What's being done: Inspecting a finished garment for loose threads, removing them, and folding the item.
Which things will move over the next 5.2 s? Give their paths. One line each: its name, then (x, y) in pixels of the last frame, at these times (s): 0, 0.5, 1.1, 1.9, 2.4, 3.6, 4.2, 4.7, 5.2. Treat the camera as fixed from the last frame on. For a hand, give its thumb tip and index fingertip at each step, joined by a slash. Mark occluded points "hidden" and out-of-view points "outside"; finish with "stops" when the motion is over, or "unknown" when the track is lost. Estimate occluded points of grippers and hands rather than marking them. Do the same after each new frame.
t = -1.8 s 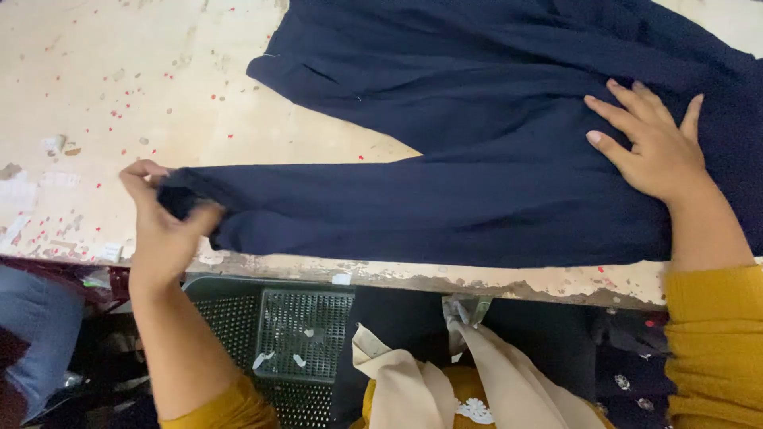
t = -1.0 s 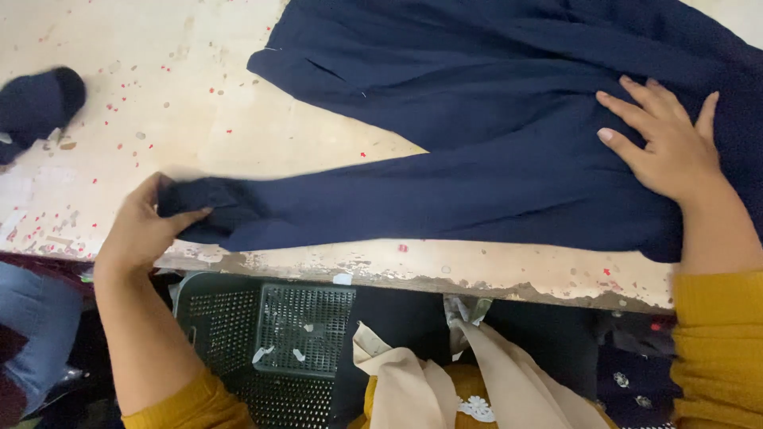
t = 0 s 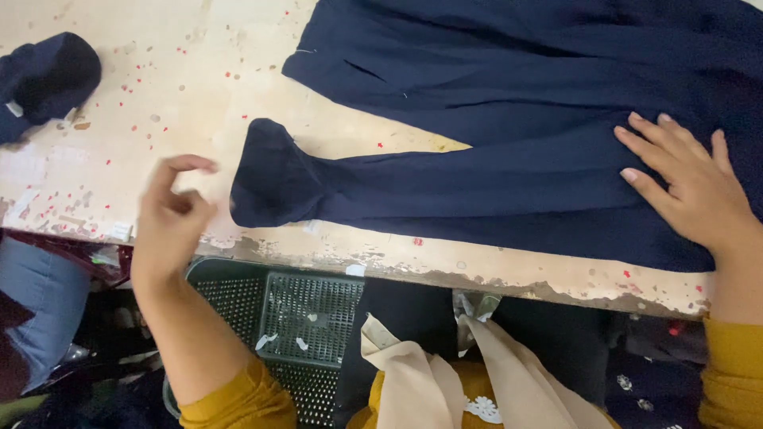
navy dress with white embroidered flowers: (525, 119) (523, 123) (520, 119) (515, 120) (526, 115) (612, 63) (604, 84) (537, 120) (518, 122)
left hand: (204, 205)/(211, 170) (206, 199)/(230, 178) (271, 151)/(269, 155) (267, 163)/(256, 167) (266, 176)/(245, 176) (532, 153)/(525, 174) (416, 180)/(459, 132) (232, 152)/(210, 126) (387, 182)/(382, 139)
right hand: (627, 172)/(615, 131) (626, 175)/(615, 132) (625, 171)/(616, 130) (629, 169)/(620, 130) (625, 171)/(616, 129) (568, 165)/(579, 170) (547, 192)/(550, 167) (755, 225)/(743, 185) (684, 247)/(651, 211)

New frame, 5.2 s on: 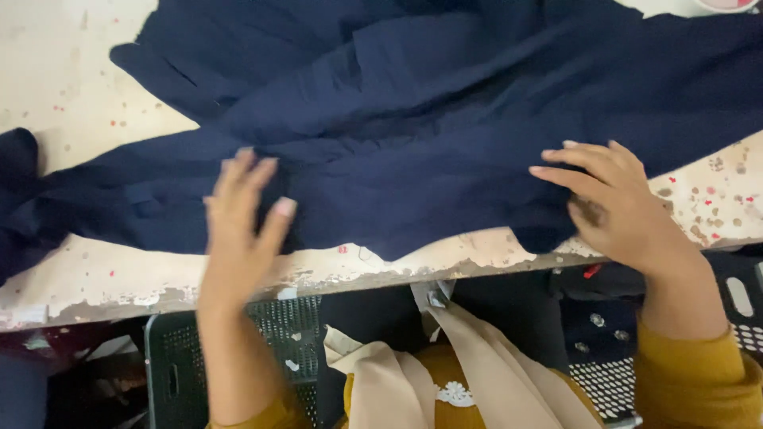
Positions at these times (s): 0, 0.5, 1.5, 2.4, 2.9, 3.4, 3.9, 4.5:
navy dress with white embroidered flowers: (393, 119) (387, 129) (401, 128) (390, 142) (387, 140) (383, 150) (387, 148) (397, 144)
left hand: (283, 206)/(269, 164) (321, 220)/(311, 171) (481, 247)/(478, 263) (404, 291)/(407, 238) (390, 237)/(386, 190) (220, 256)/(218, 279) (214, 236)/(212, 264) (156, 238)/(133, 247)
right hand: (577, 202)/(538, 176) (601, 178)/(592, 164) (548, 242)/(558, 214) (522, 301)/(504, 245) (580, 177)/(584, 130) (523, 259)/(524, 194) (432, 307)/(411, 261) (433, 315)/(418, 259)

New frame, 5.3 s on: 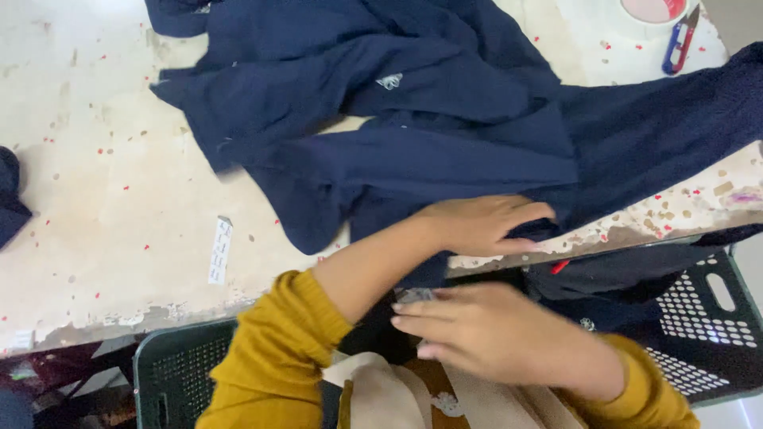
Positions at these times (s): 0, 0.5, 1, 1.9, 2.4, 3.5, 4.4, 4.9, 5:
navy dress with white embroidered flowers: (417, 119) (410, 112) (396, 134) (376, 159) (388, 160) (383, 154) (361, 119) (367, 122) (368, 123)
left hand: (537, 248)/(554, 223) (448, 271)/(481, 230) (371, 247)/(373, 215) (293, 289)/(270, 251) (285, 285)/(302, 277) (325, 279)/(319, 254) (304, 199)/(259, 204) (319, 228)/(309, 206) (317, 228)/(304, 212)
right hand: (418, 351)/(395, 321) (687, 122)/(718, 93) (620, 207)/(615, 167) (415, 242)/(399, 245) (437, 266)/(411, 258) (425, 250)/(418, 246) (422, 161)/(416, 161) (423, 167)/(421, 171) (424, 168)/(420, 170)

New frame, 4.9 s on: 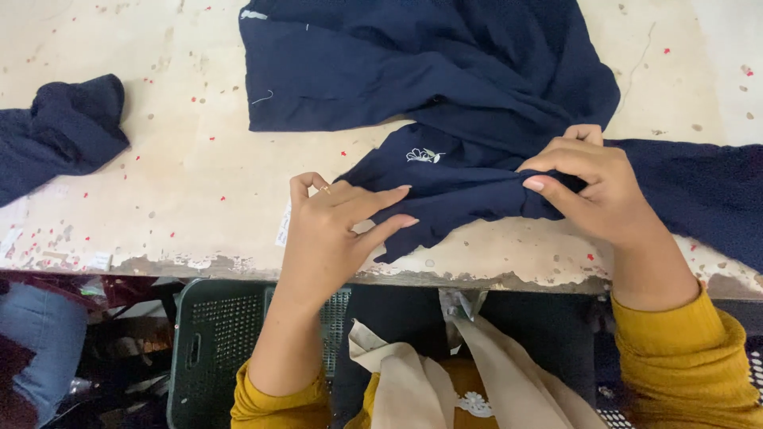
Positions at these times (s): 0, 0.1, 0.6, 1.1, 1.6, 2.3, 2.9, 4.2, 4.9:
navy dress with white embroidered flowers: (483, 119) (483, 121) (485, 116) (482, 117) (479, 119) (480, 118) (475, 127) (476, 134) (477, 154)
left hand: (412, 220)/(407, 196) (409, 219)/(401, 201) (410, 211)/(375, 217) (400, 228)/(375, 220) (394, 232)/(366, 226) (392, 228)/(397, 211) (389, 232)/(401, 229) (383, 235)/(399, 237) (397, 294)/(391, 304)
right hand: (525, 177)/(521, 180) (526, 177)/(521, 178) (528, 186)/(522, 188) (527, 195)/(520, 188) (525, 198)/(518, 197) (514, 213)/(504, 196) (504, 224)/(507, 232) (526, 258)/(547, 262) (531, 307)/(512, 299)

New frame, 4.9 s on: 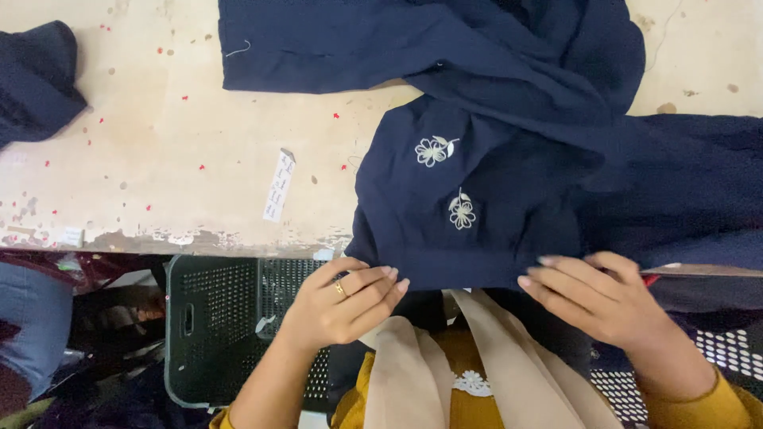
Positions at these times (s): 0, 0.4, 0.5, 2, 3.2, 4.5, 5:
navy dress with white embroidered flowers: (495, 119) (495, 119) (501, 104) (502, 86) (489, 106) stops
left hand: (402, 279)/(395, 290) (402, 247)/(387, 262) (387, 214)/(389, 210) (385, 180)/(397, 188) (390, 226)/(397, 223) (387, 239)/(400, 230) (382, 250)/(395, 229)
right hand: (544, 289)/(525, 281) (525, 264)/(514, 259) (530, 215)/(517, 208) (553, 218)/(517, 188) (506, 225)/(488, 221) (530, 240)/(497, 228) (513, 253)/(498, 235)

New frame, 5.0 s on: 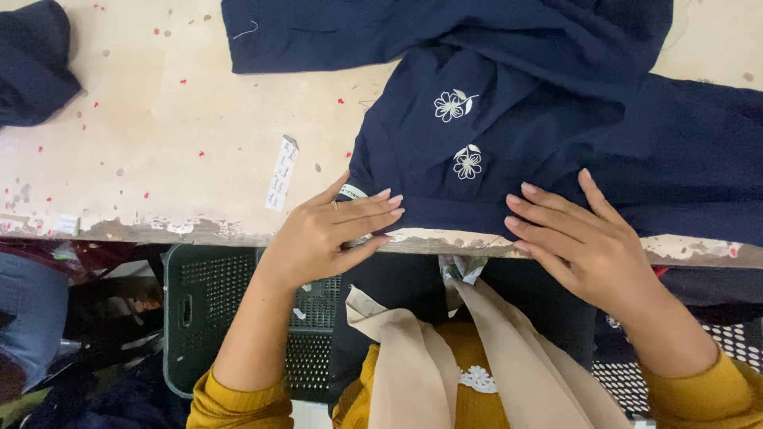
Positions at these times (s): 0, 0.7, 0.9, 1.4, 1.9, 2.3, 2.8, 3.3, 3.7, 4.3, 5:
navy dress with white embroidered flowers: (501, 95) (492, 105) (494, 102) (499, 51) (494, 55) (488, 56) (508, 48) (537, 16) outside (365, 35) (375, 56)
left hand: (387, 239)/(400, 217) (384, 241)/(399, 238) (388, 255)/(394, 246) (390, 124)/(390, 138) (388, 155)/(389, 145) (391, 161)/(389, 155) (502, 170)/(520, 107) (448, 180)/(467, 170) (214, 149)/(218, 138) (222, 170)/(226, 157) (220, 176)/(224, 161)
right hand: (521, 243)/(506, 224) (508, 251)/(509, 239) (526, 256)/(516, 249) (551, 138)/(547, 140) (554, 158)/(552, 150) (553, 155)/(556, 152) (538, 163)/(536, 162) (561, 188)/(553, 184) (700, 256)/(680, 189) (669, 104)/(665, 73) outside

